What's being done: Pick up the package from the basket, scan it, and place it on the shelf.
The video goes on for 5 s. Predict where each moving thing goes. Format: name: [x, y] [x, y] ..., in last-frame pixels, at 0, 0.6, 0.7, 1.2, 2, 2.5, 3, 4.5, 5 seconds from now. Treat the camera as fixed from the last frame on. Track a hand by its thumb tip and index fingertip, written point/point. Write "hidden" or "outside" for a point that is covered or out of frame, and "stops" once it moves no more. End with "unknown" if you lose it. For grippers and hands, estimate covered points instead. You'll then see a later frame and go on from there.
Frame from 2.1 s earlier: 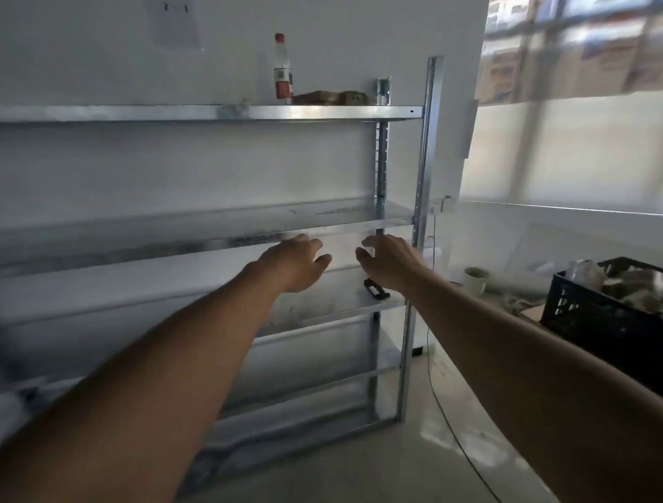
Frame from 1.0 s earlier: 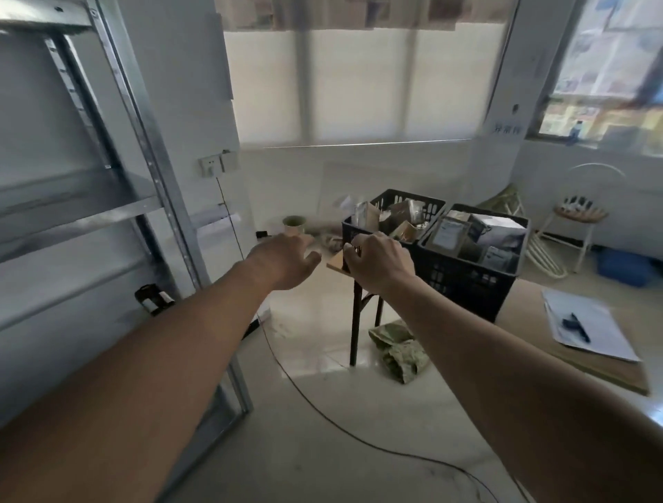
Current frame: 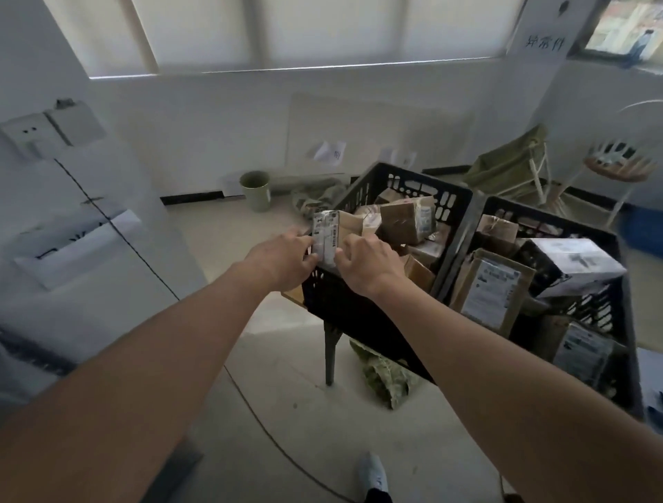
narrow taped cardboard box with white label: [340, 236] [335, 228] [338, 222] [351, 193] [254, 194] outside outside outside outside
left hand: [317, 251]/[313, 242] [308, 239]/[312, 233] [318, 229]/[317, 219] [341, 194]/[344, 168] [246, 204]/[200, 152] outside outside outside outside
right hand: [335, 247]/[345, 249] [330, 233]/[349, 205] [341, 219]/[359, 204] [366, 192]/[362, 185] [275, 164]/[263, 160] [36, 373]/[37, 334] outside outside outside

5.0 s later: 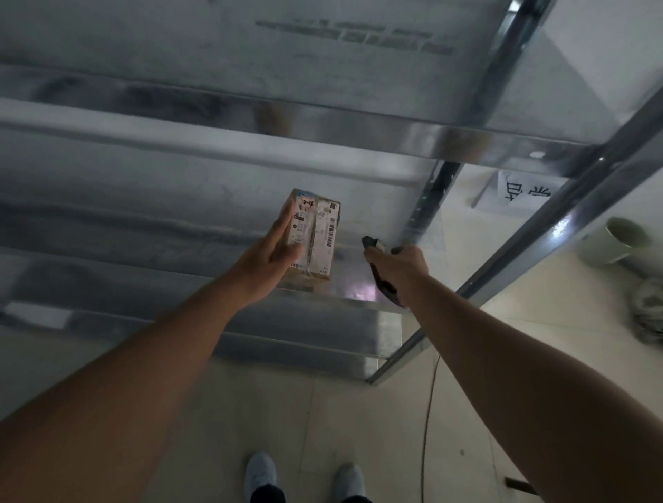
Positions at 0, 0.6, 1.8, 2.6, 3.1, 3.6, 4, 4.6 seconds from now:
narrow taped cardboard box with white label: [312, 235] [256, 238] [199, 273] [149, 289] [125, 293] [118, 306] [22, 343] hidden
black handheld barcode scanner: [382, 270] [330, 264] [297, 329] [282, 394] [261, 390] [270, 397] [225, 349] outside
left hand: [300, 245]/[292, 197] [243, 246]/[233, 185] [190, 279]/[184, 196] [144, 296]/[136, 221] [124, 295]/[121, 224] [119, 307]/[113, 225] outside unknown
right hand: [362, 250]/[382, 262] [345, 238]/[310, 252] [287, 364]/[285, 294] [270, 437]/[268, 353] [245, 436]/[238, 351] [258, 446]/[246, 370] [202, 385]/[197, 263] unknown

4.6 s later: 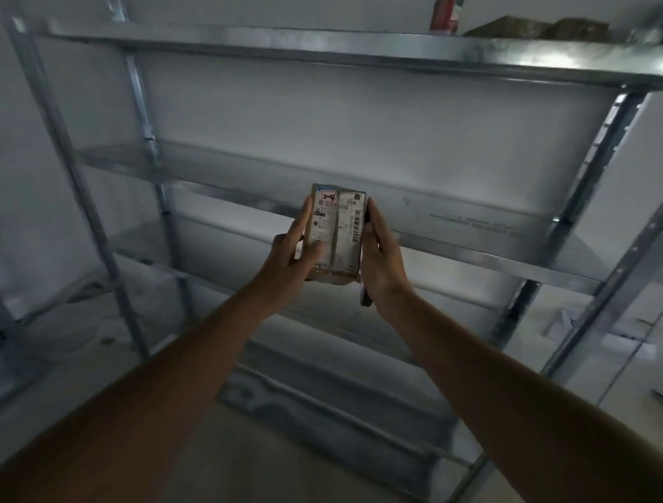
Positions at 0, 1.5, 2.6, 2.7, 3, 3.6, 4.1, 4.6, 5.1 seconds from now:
narrow taped cardboard box with white label: [336, 233] [94, 126] [75, 115] [83, 118] [97, 125] [98, 127] [72, 120] [72, 120] hidden
black handheld barcode scanner: [367, 280] [130, 116] [105, 139] [113, 141] [126, 146] [134, 146] [127, 131] [140, 145] [166, 157]
left hand: [324, 236]/[311, 194] [87, 133]/[74, 106] [79, 117]/[85, 104] [84, 116]/[91, 105] [98, 119]/[108, 113] [106, 119]/[118, 119] [103, 110]/[113, 103] [122, 123]/[136, 117] [158, 163]/[180, 150]
right hand: [369, 226]/[363, 199] [123, 124]/[125, 106] [100, 110]/[108, 103] [109, 114]/[116, 108] [124, 124]/[126, 120] [131, 124]/[143, 118] [122, 112]/[130, 115] [135, 127]/[149, 139] [158, 164]/[175, 151]

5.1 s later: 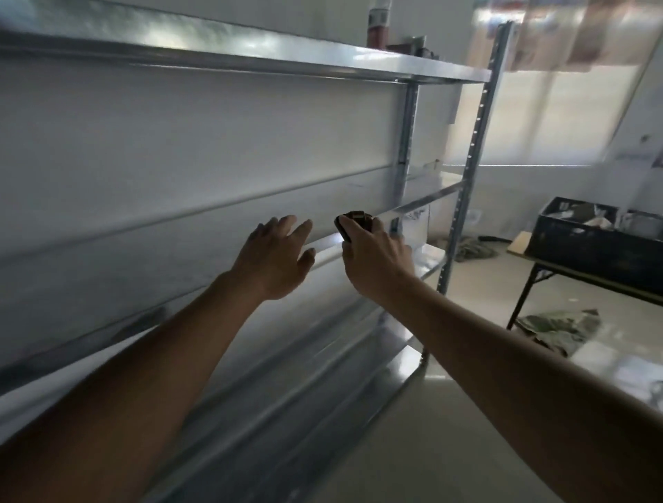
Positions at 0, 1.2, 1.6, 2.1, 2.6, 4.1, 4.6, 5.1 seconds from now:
black handheld barcode scanner: [354, 225] [617, 224] [637, 210] [630, 208] [633, 210] [633, 207] [628, 200] [614, 195]
square brown cardboard box with barcode label: hidden [602, 223] [602, 223] [602, 223] [602, 223] [597, 226] [603, 206] [599, 193]
left hand: [311, 247]/[307, 217] [574, 219]/[574, 209] [601, 210]/[598, 204] [599, 205]/[597, 203] [603, 212]/[603, 209] [599, 224]/[603, 222] [606, 196]/[606, 196] [603, 181]/[603, 183]
right hand: [345, 242]/[341, 215] [607, 231]/[611, 218] [632, 216]/[632, 205] [627, 210]/[628, 204] [627, 213]/[629, 207] [627, 210]/[631, 204] [625, 198]/[627, 196] [614, 194]/[609, 191]

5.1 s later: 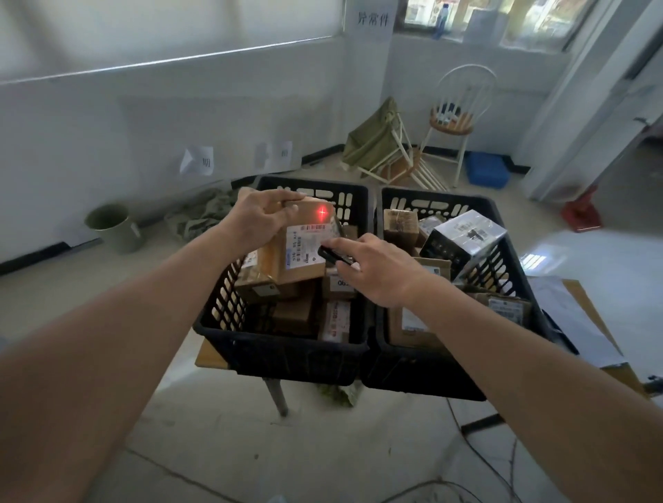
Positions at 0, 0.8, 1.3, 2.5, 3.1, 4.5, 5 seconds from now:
black handheld barcode scanner: [336, 256] [321, 256] [335, 186] hidden hidden hidden hidden
square brown cardboard box with barcode label: [302, 244] [268, 209] [265, 207] hidden hidden hidden hidden
left hand: [301, 204]/[306, 197] [269, 177]/[282, 163] [239, 150]/[232, 148] unknown
right hand: [334, 259]/[324, 235] [321, 260]/[307, 237] [331, 186]/[322, 154] unknown

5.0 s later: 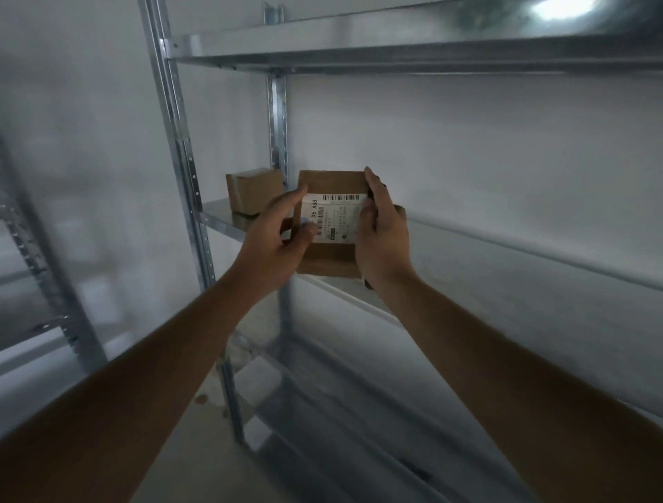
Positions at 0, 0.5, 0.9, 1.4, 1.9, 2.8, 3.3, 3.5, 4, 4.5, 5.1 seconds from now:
black handheld barcode scanner: [369, 280] [322, 233] [309, 220] [310, 228] [311, 229] [370, 202] [632, 356] outside hidden hidden hidden
square brown cardboard box with barcode label: [333, 223] [293, 190] [271, 187] [266, 193] [269, 196] [260, 193] hidden hidden hidden hidden hidden
left hand: [313, 227]/[304, 190] [281, 191]/[283, 171] [271, 182]/[279, 168] [269, 184]/[280, 175] [275, 187]/[284, 188] [334, 200]/[344, 192] [550, 333]/[580, 295] outside unknown
right hand: [375, 202]/[375, 170] [327, 177]/[330, 157] [312, 179]/[318, 166] [309, 190]/[319, 181] [308, 188]/[315, 180] [357, 207]/[371, 188] [605, 363]/[636, 330] outside unknown

